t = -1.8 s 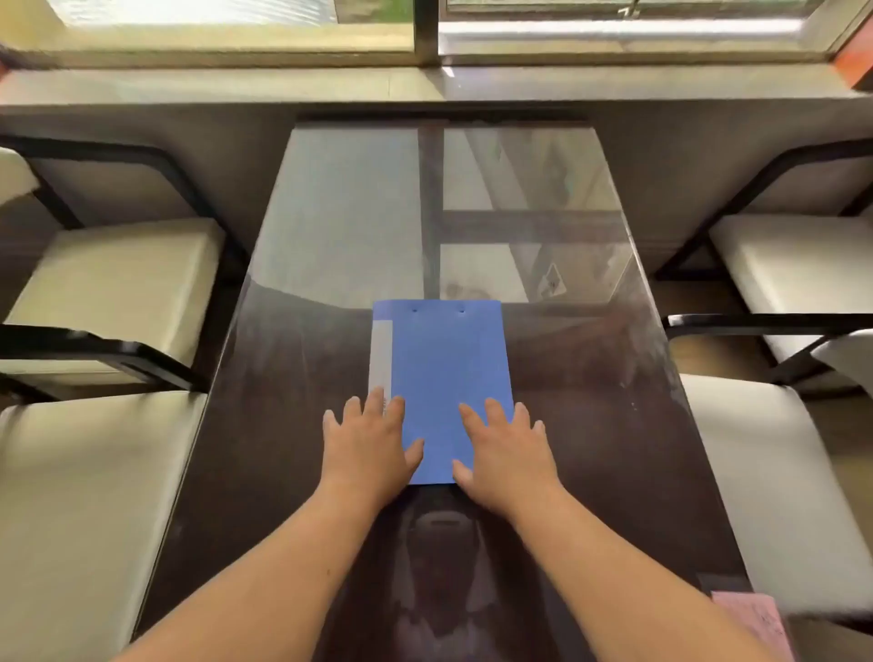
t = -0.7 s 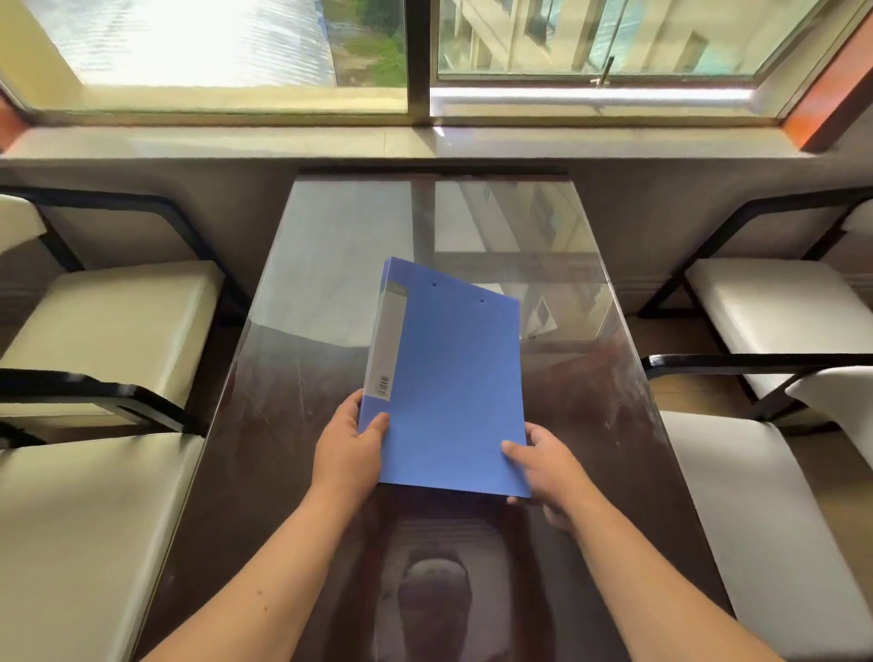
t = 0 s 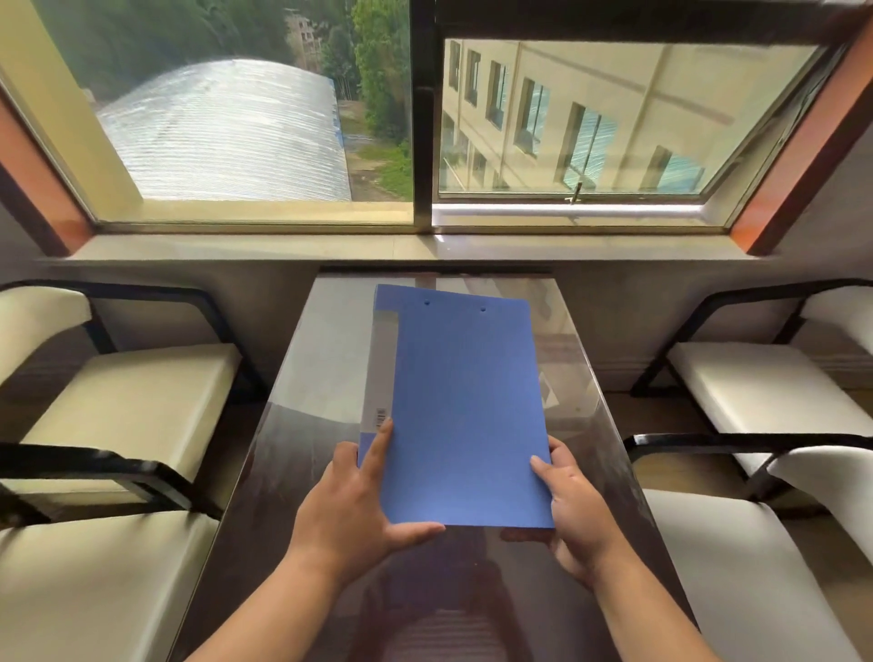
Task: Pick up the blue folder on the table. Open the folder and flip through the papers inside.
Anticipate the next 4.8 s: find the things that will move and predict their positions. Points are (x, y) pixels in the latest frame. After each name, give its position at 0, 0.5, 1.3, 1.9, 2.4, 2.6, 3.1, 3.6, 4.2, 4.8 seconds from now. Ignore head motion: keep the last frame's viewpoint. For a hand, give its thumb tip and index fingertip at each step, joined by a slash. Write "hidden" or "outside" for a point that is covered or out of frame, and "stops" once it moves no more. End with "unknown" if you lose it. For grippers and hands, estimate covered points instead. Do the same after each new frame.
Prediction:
blue plastic folder: (457, 405) (465, 391) (395, 361) (395, 361) (395, 358) (397, 355) (399, 357) (420, 355) stops
menu sheet with orange borders: hidden (502, 484) (484, 367) (485, 364) (483, 359) (485, 357) (483, 359) (366, 329) (366, 352) (376, 351)
left hand: (443, 526)/(387, 415) (414, 482)/(382, 421) (344, 453)/(357, 481) (496, 459)/(459, 417) (497, 449)/(480, 442) (488, 444)/(479, 445) (484, 438)/(477, 446) (333, 414)/(344, 427) (307, 415)/(338, 437) (335, 430)/(320, 440)
right hand: (529, 457)/(517, 440) (528, 438)/(520, 421) (550, 421)/(534, 407) (547, 420)/(530, 408) (555, 418)/(531, 409) (558, 414)/(530, 408) (559, 408)/(527, 406) (575, 407)/(544, 398) (572, 400)/(541, 394) (573, 399)/(543, 394)

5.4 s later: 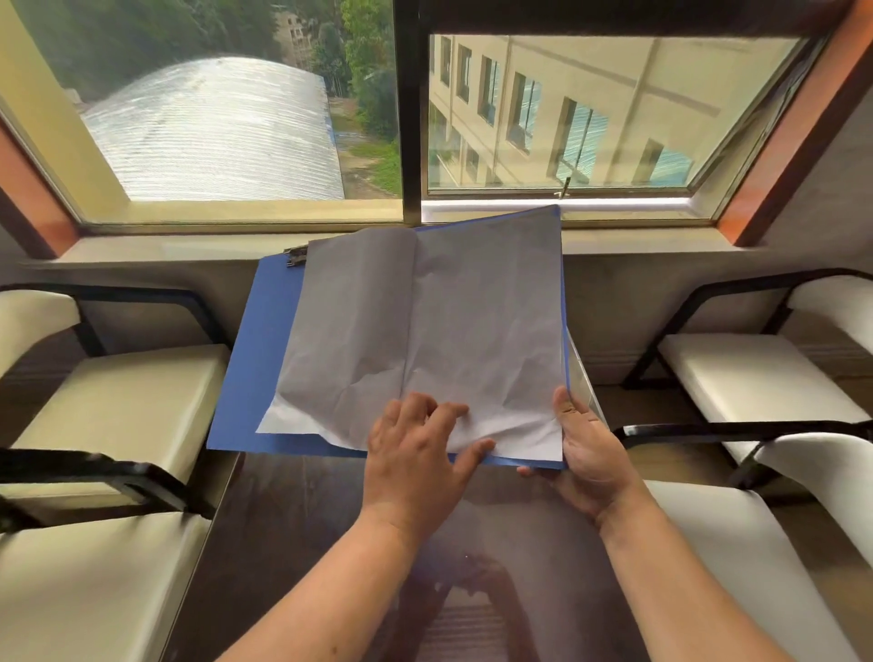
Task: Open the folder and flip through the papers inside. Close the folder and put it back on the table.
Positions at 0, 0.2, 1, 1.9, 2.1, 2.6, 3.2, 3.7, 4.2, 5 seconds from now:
blue plastic folder: (396, 343) (394, 341) (411, 337) (408, 331) (407, 332) (406, 328) (396, 333) (450, 327) (439, 350) (451, 393)
menu sheet with orange borders: (346, 340) (345, 340) (293, 408) (292, 411) (292, 416) hidden hidden hidden hidden hidden
menu sheet with drink photos and a blank side: (484, 337) (484, 335) (358, 304) (357, 331) (356, 330) (356, 327) (346, 332) hidden hidden hidden
left hand: (486, 440)/(459, 416) (480, 433)/(467, 433) (349, 404)/(361, 411) (324, 407)/(343, 419) (315, 392)/(338, 409) (334, 411)/(339, 439) (315, 420)/(322, 432) (412, 460)/(378, 390) (364, 398)/(353, 387) (392, 464)/(375, 462)
right hand: (553, 388)/(520, 385) (554, 385)/(521, 380) (570, 384)/(538, 371) (564, 375)/(534, 361) (561, 373)/(533, 361) (562, 370)/(533, 359) (560, 375)/(533, 362) (551, 373)/(522, 365) (513, 385)/(491, 376) (522, 443)/(512, 428)

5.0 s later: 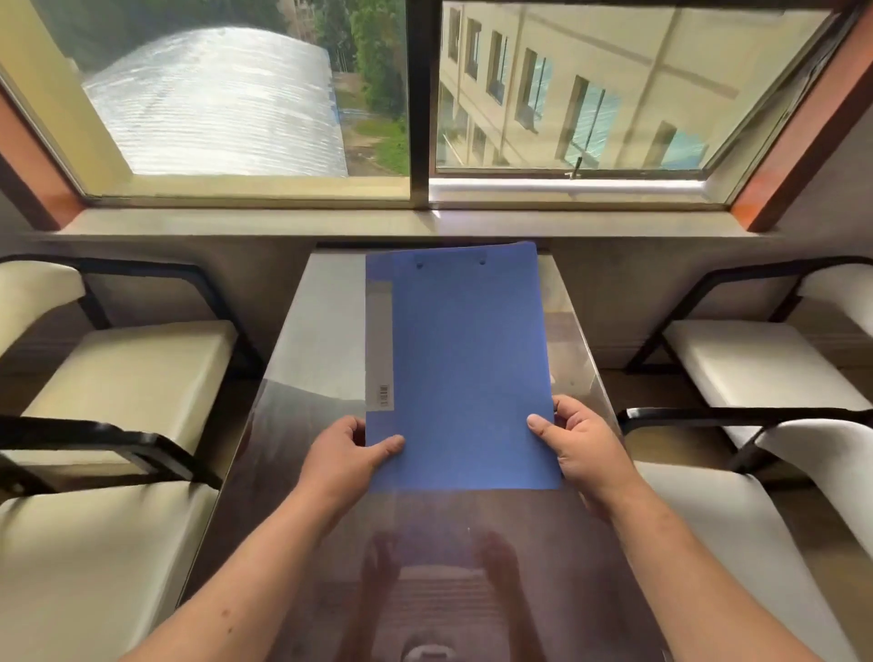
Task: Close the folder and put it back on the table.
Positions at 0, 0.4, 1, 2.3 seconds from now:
blue plastic folder: (460, 369) (461, 586) (464, 660) (577, 654)
left hand: (400, 437)/(383, 435) outside outside outside
right hand: (530, 420)/(520, 405) (530, 657)/outside outside outside

